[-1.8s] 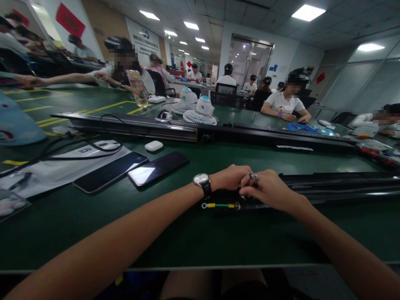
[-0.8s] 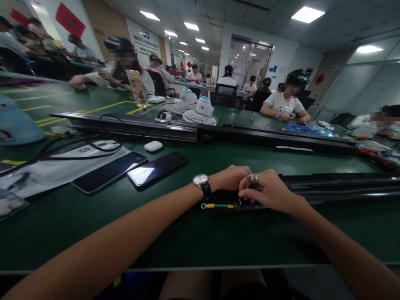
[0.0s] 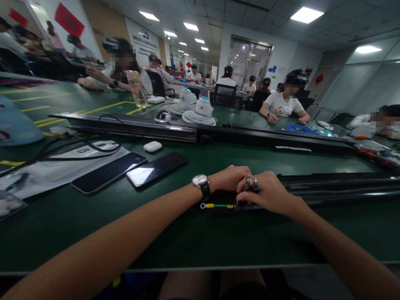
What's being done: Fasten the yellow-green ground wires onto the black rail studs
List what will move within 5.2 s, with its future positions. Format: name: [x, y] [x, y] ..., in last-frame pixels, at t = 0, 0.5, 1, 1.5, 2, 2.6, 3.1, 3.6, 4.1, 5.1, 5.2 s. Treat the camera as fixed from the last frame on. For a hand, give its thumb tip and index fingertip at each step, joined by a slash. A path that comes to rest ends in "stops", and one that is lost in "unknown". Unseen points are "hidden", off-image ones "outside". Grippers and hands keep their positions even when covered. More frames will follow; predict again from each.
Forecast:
right hand: [236, 199]/[239, 196] [236, 200]/[239, 197] [235, 202]/[239, 198] [235, 200]/[239, 198] [235, 198]/[238, 198] [239, 192]/[239, 201] [239, 193]/[235, 192] [238, 195]/[237, 196] [239, 193]/[234, 191] [238, 195]/[234, 189] [239, 195]/[234, 187]

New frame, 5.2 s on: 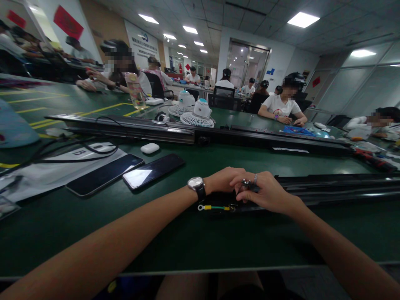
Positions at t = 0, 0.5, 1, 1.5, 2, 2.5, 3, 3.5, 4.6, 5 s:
right hand: [235, 197]/[231, 190] [236, 196]/[235, 197] [237, 192]/[236, 199] [237, 192]/[235, 201] [237, 192]/[238, 203] [236, 193]/[235, 201] [237, 193]/[236, 202] stops

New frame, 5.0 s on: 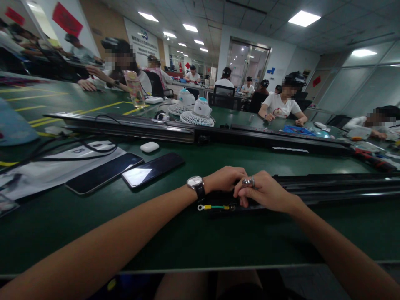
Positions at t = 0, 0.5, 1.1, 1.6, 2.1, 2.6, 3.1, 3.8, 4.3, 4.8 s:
left hand: [242, 190]/[248, 187] [242, 190]/[247, 187] [242, 189]/[247, 187] [242, 190]/[247, 187] [242, 189]/[247, 187] [242, 189]/[247, 187] [241, 188]/[246, 187] [241, 185]/[245, 183] [242, 184]/[244, 184] [240, 181]/[242, 183]
right hand: [236, 193]/[237, 202] [236, 194]/[236, 201] [236, 194]/[236, 201] [235, 194]/[236, 200] [237, 191]/[236, 200] [237, 192]/[237, 201] [237, 190]/[239, 201] [237, 186]/[232, 192] [238, 186]/[230, 188] [239, 187]/[229, 185]

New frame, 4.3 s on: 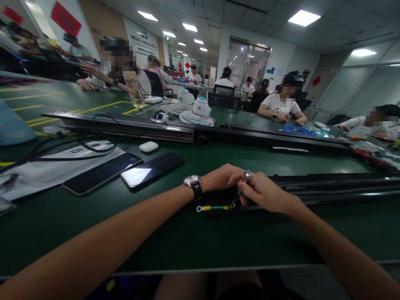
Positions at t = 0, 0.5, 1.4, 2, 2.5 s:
right hand: [238, 186]/[229, 188] [238, 187]/[229, 185] [238, 185]/[239, 188] [237, 185]/[233, 192] [236, 198]/[241, 205]

